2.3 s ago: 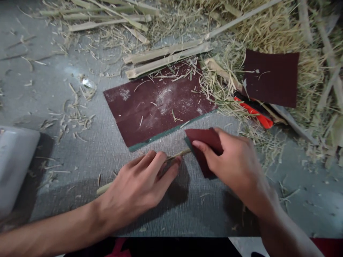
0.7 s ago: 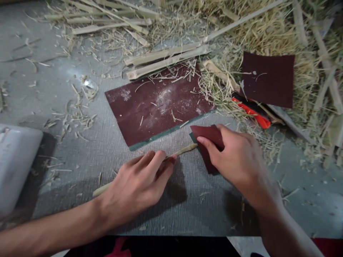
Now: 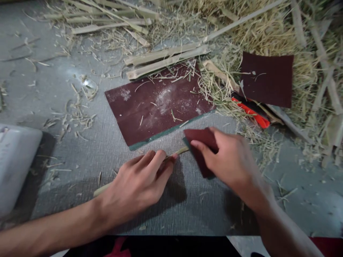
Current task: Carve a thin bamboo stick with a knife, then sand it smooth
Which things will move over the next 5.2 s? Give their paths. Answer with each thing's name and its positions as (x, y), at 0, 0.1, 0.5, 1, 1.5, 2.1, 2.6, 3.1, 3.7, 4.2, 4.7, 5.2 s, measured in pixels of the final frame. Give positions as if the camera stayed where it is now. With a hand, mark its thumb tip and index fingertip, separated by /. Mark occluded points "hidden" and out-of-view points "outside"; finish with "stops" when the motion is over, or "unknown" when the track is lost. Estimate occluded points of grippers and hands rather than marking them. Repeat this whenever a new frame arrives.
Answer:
thin bamboo stick: (169, 156) (170, 157) (170, 157) (169, 158) (169, 158) (169, 156) (169, 156) (170, 157) (170, 157) (166, 155) (177, 153) (182, 136)
folded maroon sandpaper: (202, 148) (197, 151) (197, 153) (197, 154) (194, 157) (201, 148) (202, 146) (201, 147) (194, 155) (201, 155) (205, 151) (242, 132)
left hand: (170, 167)/(174, 160) (170, 167)/(173, 161) (170, 166)/(173, 161) (171, 167)/(173, 161) (172, 166)/(172, 163) (172, 167)/(173, 161) (171, 166)/(173, 162) (171, 166)/(173, 162) (172, 166)/(172, 164) (159, 166)/(174, 153) (163, 164)/(172, 154) (154, 147)/(162, 139)
right hand: (194, 141)/(202, 142) (194, 142)/(202, 143) (192, 143)/(201, 144) (193, 143)/(201, 144) (191, 145)/(200, 146) (191, 144)/(201, 144) (192, 144)/(201, 146) (190, 144)/(199, 143) (190, 146)/(199, 147) (192, 151)/(196, 153) (201, 146)/(205, 149) (232, 124)/(241, 132)

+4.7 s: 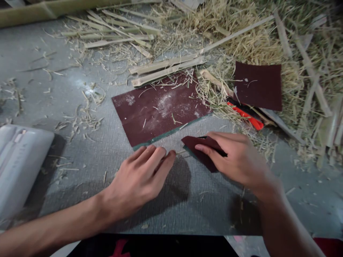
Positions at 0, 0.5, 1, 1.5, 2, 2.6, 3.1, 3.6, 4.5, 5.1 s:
thin bamboo stick: (177, 153) (182, 137) (187, 146) (178, 150) (171, 155) (174, 152) (172, 153) stops
folded maroon sandpaper: (204, 151) (237, 133) (217, 139) (196, 149) (184, 155) (189, 149) (179, 158) (182, 158) (186, 152) (179, 159)
left hand: (164, 162)/(173, 154) (156, 146)/(164, 140) (160, 148)/(162, 149) (166, 158)/(163, 166) (168, 159)/(163, 171) (165, 158)/(161, 171) (163, 159)/(160, 173) (165, 159)/(161, 173) (165, 160)/(162, 173) (164, 163)/(162, 175)
right hand: (199, 146)/(204, 149) (227, 126)/(236, 133) (207, 132)/(217, 135) (187, 146)/(199, 153) (183, 146)/(190, 151) (183, 146)/(191, 150) (181, 149)/(187, 154) stops

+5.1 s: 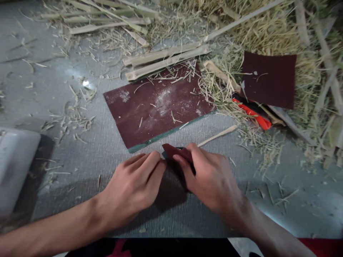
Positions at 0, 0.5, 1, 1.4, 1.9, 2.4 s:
folded maroon sandpaper: (178, 161) (178, 161) (188, 153) (178, 161) (182, 160) (190, 152)

